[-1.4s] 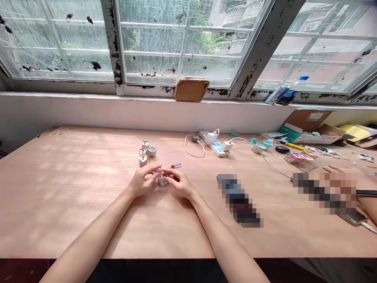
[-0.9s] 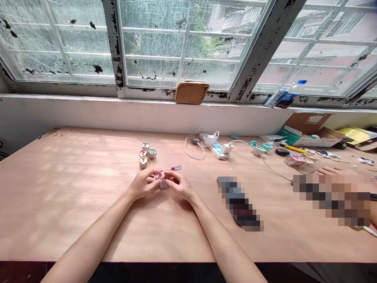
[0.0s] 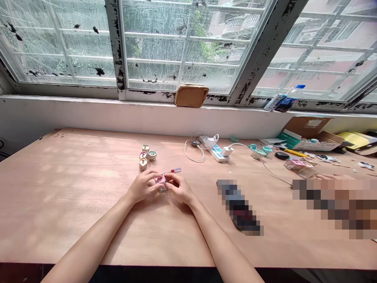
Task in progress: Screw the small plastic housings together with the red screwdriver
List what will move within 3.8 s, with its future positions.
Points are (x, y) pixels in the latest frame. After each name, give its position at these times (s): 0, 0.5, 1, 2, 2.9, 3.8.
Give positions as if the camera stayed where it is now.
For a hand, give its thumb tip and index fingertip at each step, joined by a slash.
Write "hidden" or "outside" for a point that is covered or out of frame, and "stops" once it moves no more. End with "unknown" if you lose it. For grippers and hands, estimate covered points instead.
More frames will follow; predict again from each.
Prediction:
small clear plastic housing with pink top: (162, 183) (162, 180) (163, 181) (173, 170) (169, 162) (168, 162)
left hand: (162, 183)/(163, 177) (161, 181)/(163, 177) (161, 182)/(163, 180) (154, 175)/(151, 169) (147, 171)/(146, 175) (130, 166)/(128, 159)
right hand: (164, 183)/(160, 178) (162, 184)/(163, 176) (161, 187)/(161, 172) (171, 173)/(175, 163) (171, 161)/(176, 155) (188, 173)/(187, 170)

